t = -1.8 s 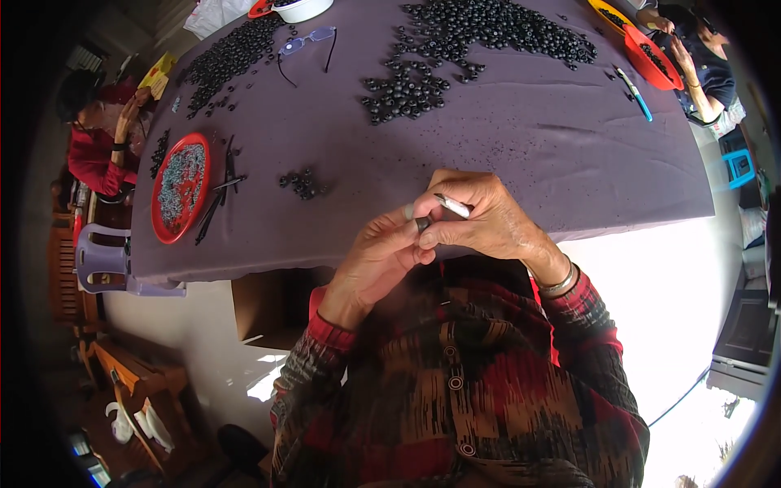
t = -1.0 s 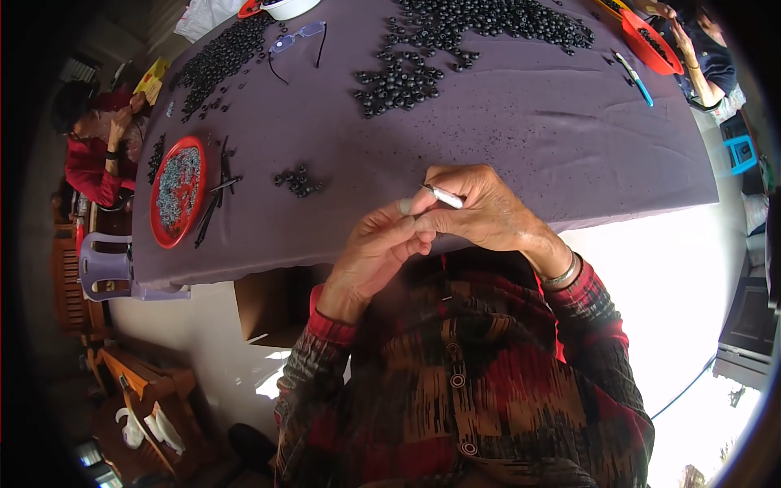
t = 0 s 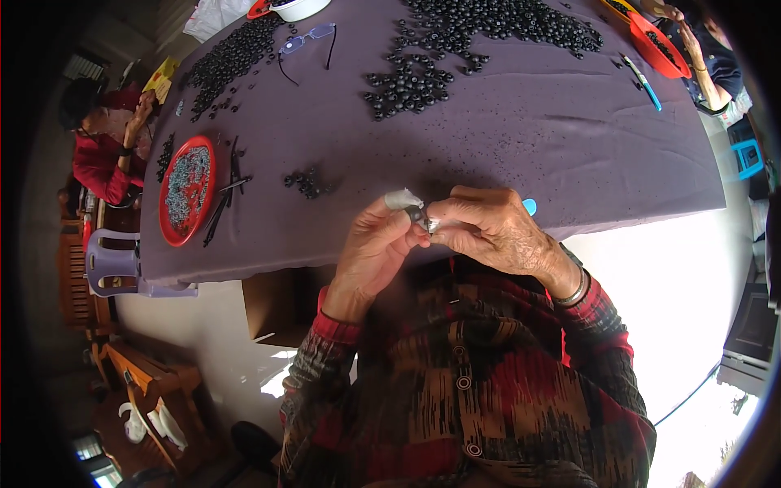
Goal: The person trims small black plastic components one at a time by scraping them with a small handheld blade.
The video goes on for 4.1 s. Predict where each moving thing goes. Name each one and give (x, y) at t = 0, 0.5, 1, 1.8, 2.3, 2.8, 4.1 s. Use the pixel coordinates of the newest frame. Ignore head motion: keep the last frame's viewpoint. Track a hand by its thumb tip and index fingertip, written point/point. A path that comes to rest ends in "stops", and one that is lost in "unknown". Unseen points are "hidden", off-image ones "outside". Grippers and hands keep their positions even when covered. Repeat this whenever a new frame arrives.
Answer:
small knife with blue handle and white-wrapped blade: (469, 218) (469, 218) (468, 214) (459, 209) (455, 217) (444, 199) (460, 214)
left hand: (403, 213)/(413, 199) (404, 212)/(415, 201) (418, 217)/(426, 204) (428, 223)/(437, 201) (430, 226)/(437, 198) (408, 207)/(421, 178) (398, 208)/(406, 198)
right hand: (441, 236)/(437, 222) (439, 229)/(433, 218) (431, 212)/(433, 203) (434, 221)/(436, 223) (424, 228)/(426, 230) (408, 210)/(405, 212) (428, 226)/(422, 204)

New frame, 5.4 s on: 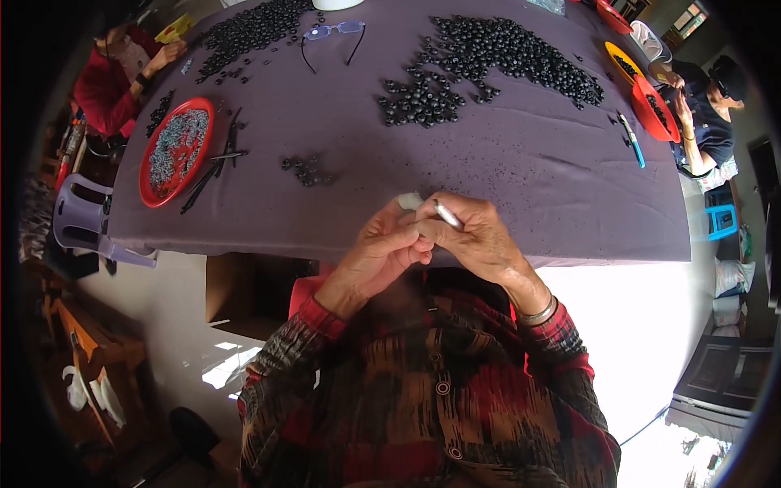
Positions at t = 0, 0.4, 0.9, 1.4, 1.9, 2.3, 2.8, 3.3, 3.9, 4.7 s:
small knife with blue handle and white-wrapped blade: (450, 218) (444, 132) (444, 119) (455, 220) (473, 223) (458, 239) (463, 230) (464, 229) (462, 227) (450, 208)
small black plastic component: hidden hidden hidden (428, 209) (429, 223) (425, 226) (413, 215) (417, 217) stops
left hand: (416, 226)/(427, 204) (391, 205)/(391, 188) (333, 176)/(324, 166) (414, 213)/(428, 204) (414, 217)/(434, 217) (413, 219)/(432, 213) (399, 211)/(413, 202) (406, 215)/(417, 207) (416, 221)/(424, 212) (412, 217)/(426, 203)
right hand: (424, 220)/(424, 229) (433, 142)/(443, 142) (430, 132)/(446, 126) (427, 218)/(430, 198) (430, 231)/(432, 210) (428, 237)/(426, 214) (432, 236)/(432, 217) (432, 236)/(432, 217) (429, 222)/(430, 218) (419, 206)/(416, 223)

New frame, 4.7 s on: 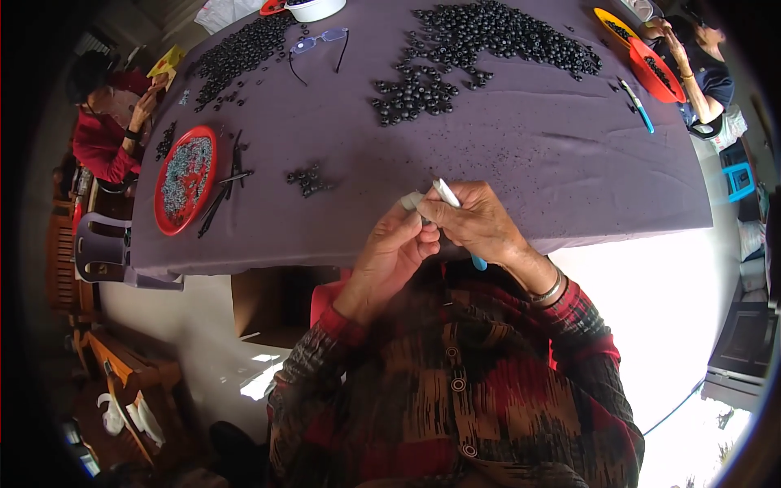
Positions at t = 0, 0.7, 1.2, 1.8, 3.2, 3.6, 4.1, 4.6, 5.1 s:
small knife with blue handle and white-wrapped blade: (451, 200) (465, 199) (466, 199) (466, 201) (440, 181) (439, 198) (435, 210) (429, 211) (428, 207)
small black plastic component: (424, 209) (421, 213) (424, 216) (419, 215) (387, 194) (406, 203) stops
left hand: (416, 213)/(430, 198) (416, 217)/(414, 189) (415, 217)/(413, 189) (411, 217)/(410, 188) (377, 193)/(389, 185) (394, 203)/(407, 197) (400, 211)/(414, 203) (399, 211)/(412, 202) (396, 209)/(407, 198)
right hand: (421, 202)/(420, 219) (430, 209)/(428, 209) (435, 210)/(428, 210) (431, 213)/(429, 214) (420, 189)/(424, 177) (430, 204)/(436, 207) (422, 221)/(433, 209) (419, 224)/(430, 214) (418, 216)/(426, 208)

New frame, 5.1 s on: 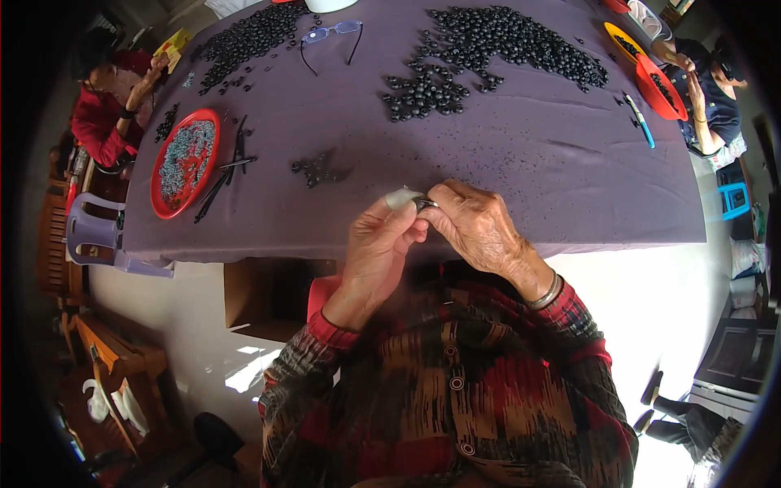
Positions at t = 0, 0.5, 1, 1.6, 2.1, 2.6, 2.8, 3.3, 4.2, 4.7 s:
small knife with blue handle and white-wrapped blade: (437, 205) (461, 212) (461, 211) (461, 211) (462, 212) (469, 208) (463, 211) (470, 208) (460, 227) (462, 233)
small black plastic component: (420, 203) (418, 202) (419, 200) (418, 198) (419, 200) (416, 202) (385, 203) hidden hidden (430, 201)
left hand: (405, 205)/(416, 194) (405, 206)/(415, 195) (407, 203)/(417, 192) (404, 200)/(414, 196) (407, 204)/(417, 195) (405, 204)/(413, 195) (376, 208)/(384, 197) (378, 208)/(399, 194) (394, 216)/(414, 211) (418, 198)/(427, 205)
right hand: (427, 213)/(435, 206) (425, 214)/(441, 211) (424, 211)/(442, 207) (424, 209)/(439, 207) (423, 210)/(442, 207) (424, 211)/(438, 203) (412, 217)/(421, 212) (417, 225)/(414, 204) (424, 227)/(416, 213) (443, 212)/(436, 200)

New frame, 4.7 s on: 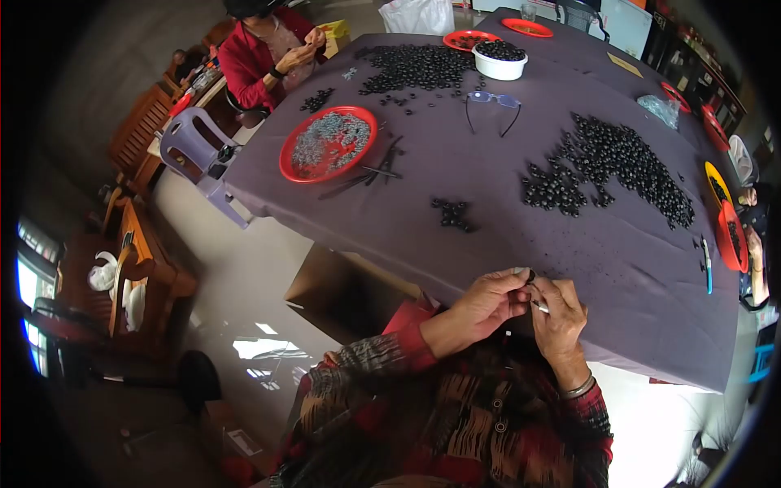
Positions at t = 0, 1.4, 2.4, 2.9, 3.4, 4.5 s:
small knife with blue handle and white-wrapped blade: (544, 310) (549, 204) (553, 282) (549, 305) (559, 301) (560, 301)
small black plastic component: hidden hidden (538, 266) (529, 272) (528, 271) (530, 283)
left hand: (523, 271)/(527, 279) (458, 237)/(448, 230) (531, 268)/(535, 252) (522, 270)/(532, 263) (519, 268)/(531, 263) (521, 275)/(532, 276)
right hand: (537, 289)/(537, 278) (542, 205)/(544, 197) (545, 275)/(546, 257) (537, 283)/(540, 267) (547, 287)/(554, 281) (535, 299)/(542, 293)

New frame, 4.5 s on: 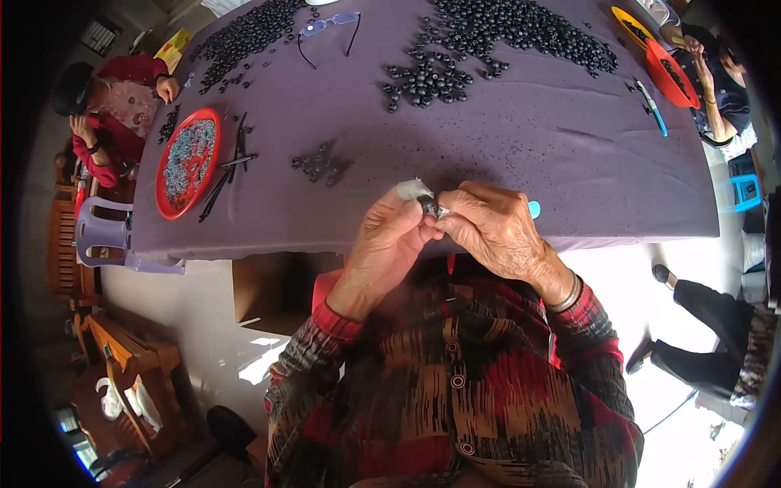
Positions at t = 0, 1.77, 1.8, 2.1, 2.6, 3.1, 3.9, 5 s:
small knife with blue handle and white-wrapped blade: (476, 211) (441, 158) (438, 142) (401, 94) (445, 151) (476, 198) (473, 207) (471, 210)
small black plastic component: hidden hidden hidden hidden (409, 158) (430, 197) (419, 197) (419, 201)
left hand: (411, 201)/(426, 197) (410, 205)/(415, 188) (403, 203)/(404, 188) (349, 183)/(340, 174) (382, 178)/(389, 172) (414, 196)/(440, 188) (406, 195)/(415, 180) (404, 199)/(415, 189)
right hand: (441, 223)/(448, 210) (426, 163)/(431, 161) (424, 151)/(432, 149) (392, 106)/(407, 102) (416, 165)/(413, 152) (436, 209)/(430, 189) (441, 212)/(439, 194) (437, 216)/(436, 200)

